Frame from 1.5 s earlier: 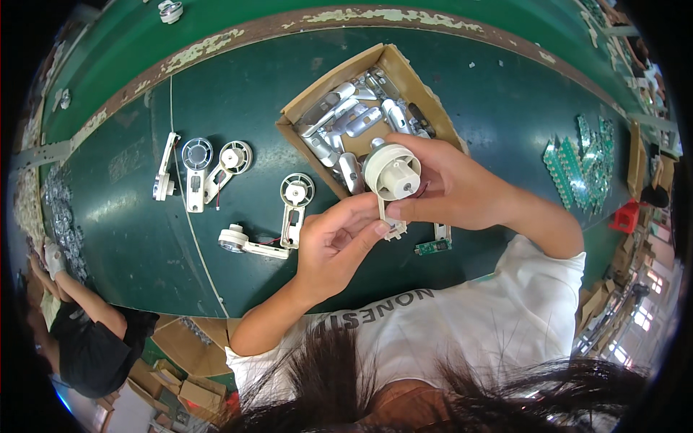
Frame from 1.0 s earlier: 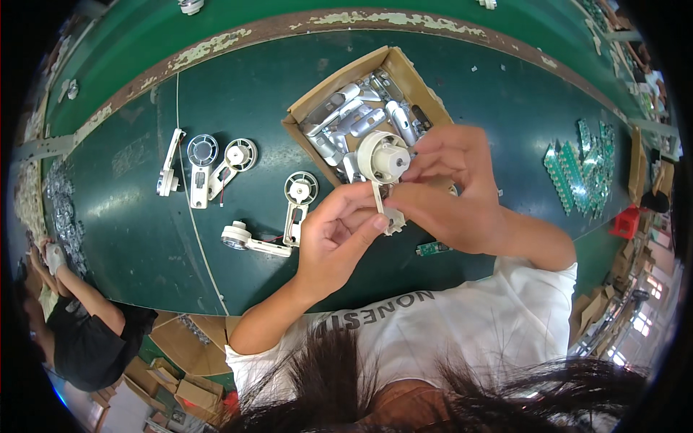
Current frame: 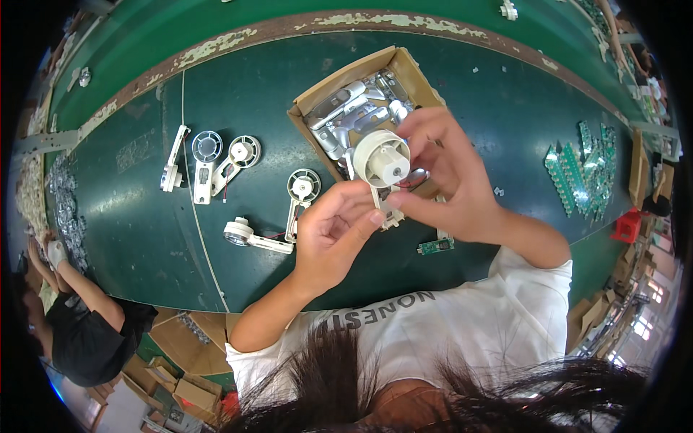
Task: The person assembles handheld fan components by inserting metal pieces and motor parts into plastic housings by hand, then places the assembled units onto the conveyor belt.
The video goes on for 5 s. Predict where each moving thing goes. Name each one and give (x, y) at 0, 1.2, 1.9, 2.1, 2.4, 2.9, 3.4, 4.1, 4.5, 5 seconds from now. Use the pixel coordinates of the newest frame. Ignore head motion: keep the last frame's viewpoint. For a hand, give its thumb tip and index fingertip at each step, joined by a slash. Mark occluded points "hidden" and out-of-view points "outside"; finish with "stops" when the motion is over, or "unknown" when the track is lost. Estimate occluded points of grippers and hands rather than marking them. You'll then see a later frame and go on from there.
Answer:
white fan housing: (383, 175) (388, 172) (368, 175) (358, 173) (358, 168) (370, 170) (378, 178) (374, 175) (375, 173) (371, 170)
white fan housing: hidden hidden (541, 23) (529, 23) (502, 31) (479, 60) stops
left hand: (378, 218)/(378, 186) (381, 222)/(378, 196) (366, 212)/(360, 189) (358, 211)/(351, 188) (357, 208)/(350, 185) (366, 208)/(364, 184) (375, 221)/(370, 195) (374, 223)/(366, 192) (373, 220)/(368, 191) (374, 213)/(368, 185)
right hand: (395, 194)/(403, 165) (420, 208)/(417, 194) (548, 35)/(545, 28) (526, 34)/(534, 25) (517, 52)/(514, 52) (517, 101)/(512, 104) (408, 215)/(417, 200) (407, 212)/(404, 195) (398, 195)/(391, 184) (389, 191)/(389, 183)

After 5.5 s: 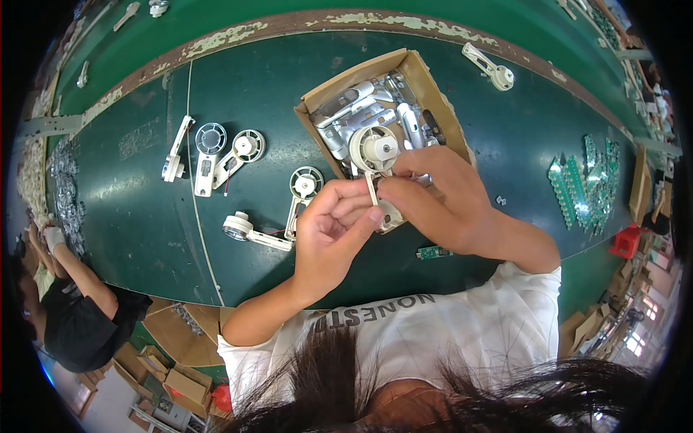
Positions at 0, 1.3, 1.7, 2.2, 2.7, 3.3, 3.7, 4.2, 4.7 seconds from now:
white fan housing: (377, 170) (376, 169) (372, 167) (376, 172) (388, 173) (391, 178) (401, 193) (402, 183) (424, 154)
left hand: (374, 215)/(373, 189) (374, 212)/(372, 185) (374, 209)/(371, 185) (374, 214)/(372, 187) (381, 215)/(378, 185) (378, 220)/(379, 189) (389, 233)/(381, 203) (373, 207)/(385, 189) (368, 200)/(380, 179)
right hand: (395, 198)/(395, 186) (388, 191)/(393, 181) (396, 199)/(393, 184) (404, 198)/(399, 190) (397, 195)/(410, 159) (389, 208)/(371, 159) (394, 229)/(376, 172) (399, 207)/(384, 155) (435, 168)/(412, 108)

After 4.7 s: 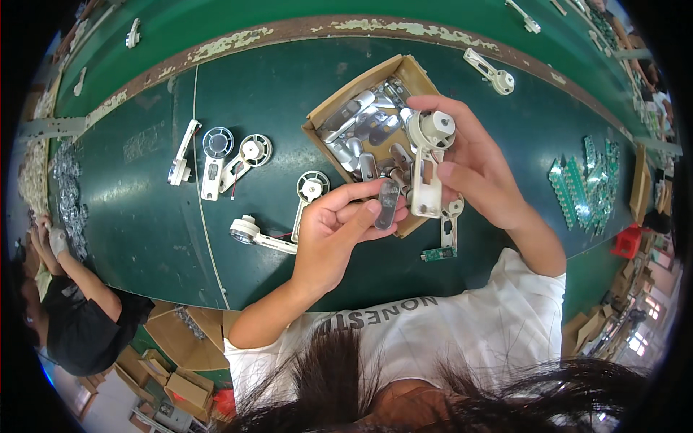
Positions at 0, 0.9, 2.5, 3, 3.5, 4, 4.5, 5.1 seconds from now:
white fan housing: (429, 157) (398, 190) (380, 186) (395, 187) (397, 187) (401, 183) (402, 197) (407, 207)
left hand: (375, 203)/(385, 182) (379, 209)/(393, 187) (376, 213)/(373, 204) (390, 225)/(387, 202) (387, 225)/(386, 199) (389, 225)/(391, 195) (392, 233)/(405, 197) (395, 237)/(407, 200)
right hand: (440, 171)/(417, 113) (398, 185)/(379, 153) (413, 211)/(409, 154) (394, 208)/(396, 144) (397, 211)/(392, 142) (410, 201)/(410, 106) (382, 202)/(378, 162) (389, 203)/(384, 165)

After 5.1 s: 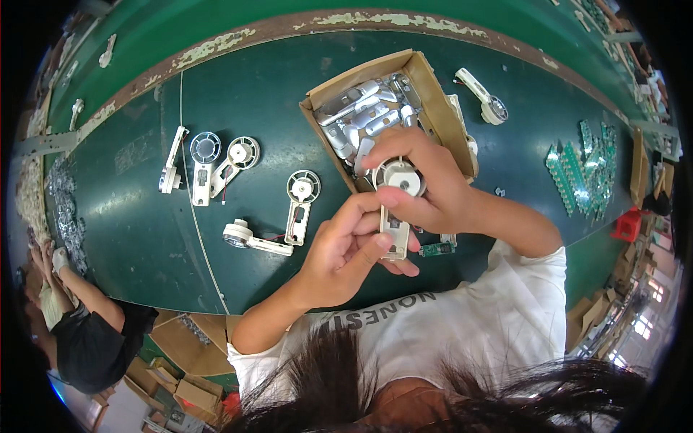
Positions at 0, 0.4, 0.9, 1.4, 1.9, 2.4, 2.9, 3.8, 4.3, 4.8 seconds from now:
white fan housing: (397, 202) (392, 195) (406, 194) (405, 180) (406, 190) (410, 195) (420, 199) outside outside hidden
white fan housing: (150, 12) (150, 12) (150, 12) (150, 12) (150, 12) (150, 12) (150, 12) (150, 12) (222, 72) (278, 195)
left hand: (387, 234)/(398, 195) (383, 228)/(389, 193) (383, 227)/(376, 191) (394, 255)/(390, 231) (400, 256)/(395, 235) (412, 257)/(411, 223) (413, 261)/(412, 222) (390, 221)/(380, 192) (344, 208)/(341, 201) (367, 192)/(365, 171)
right hand: (378, 199)/(371, 161) (376, 201)/(369, 166) (394, 195)/(380, 150) (403, 185)/(386, 138) (407, 194)/(396, 152) (410, 198)/(401, 156) (412, 213)/(402, 168) outside (253, 95)/(256, 65) (499, 165)/(499, 156)

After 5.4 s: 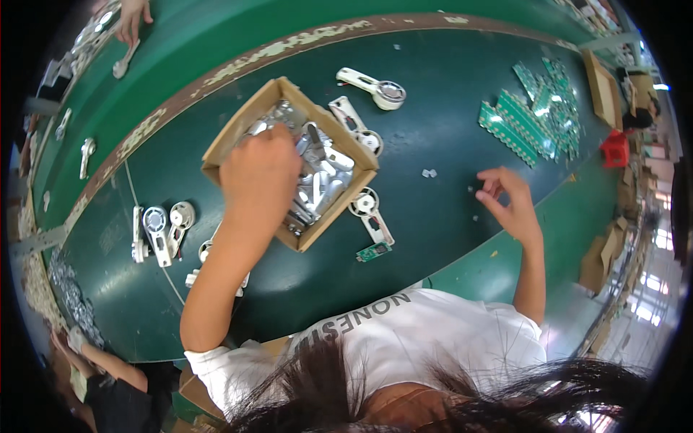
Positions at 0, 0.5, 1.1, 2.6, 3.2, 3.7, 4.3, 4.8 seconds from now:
white fan housing: (87, 155) (87, 155) (87, 155) (121, 118) (178, 204) (281, 256) (276, 248) (274, 248)
silver oblong metal plate: hidden (309, 217) (302, 233) (267, 249) (287, 259) hidden hidden hidden
left hand: (292, 151)/(280, 145) (306, 231)/(302, 215) (304, 244)/(303, 238) (259, 251)/(267, 249) (277, 262)/(287, 254) (299, 260)/(311, 248) (305, 264)/(311, 252) (305, 267)/(302, 244)
right hand: (481, 197)/(483, 179) (453, 211)/(457, 211) (318, 233)/(310, 224) (118, 113)/(134, 88) (268, 126)/(261, 99) (281, 253)/(268, 223) (282, 241)/(272, 212) (282, 244)/(268, 213)

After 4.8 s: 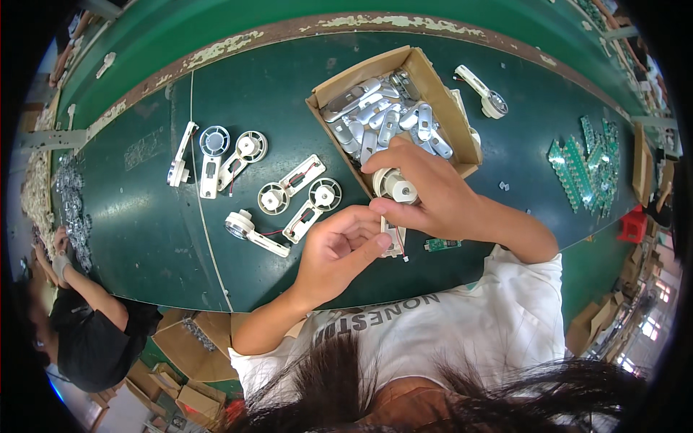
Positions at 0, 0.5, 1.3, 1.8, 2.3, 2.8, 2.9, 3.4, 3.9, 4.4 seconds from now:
white fan housing: (394, 208) (391, 208) (395, 213) (398, 203) (403, 214) (404, 216) (406, 220) outside outside (266, 162)
left hand: (385, 241)/(387, 216) (389, 239)/(396, 208) (387, 242)/(393, 215) (394, 257)/(382, 227) (406, 271)/(387, 260) (405, 273)/(388, 264) (408, 271)/(392, 260) (387, 238)/(388, 204) (378, 242)/(356, 175) (374, 233)/(363, 188)
right hand: (375, 210)/(374, 172) (373, 211)/(367, 172) (383, 225)/(371, 182) (390, 215)/(388, 187) (391, 222)/(392, 198) (394, 222)/(394, 197) (391, 224)/(391, 199) outside (414, 70)/(358, 31) (381, 146)/(334, 107)

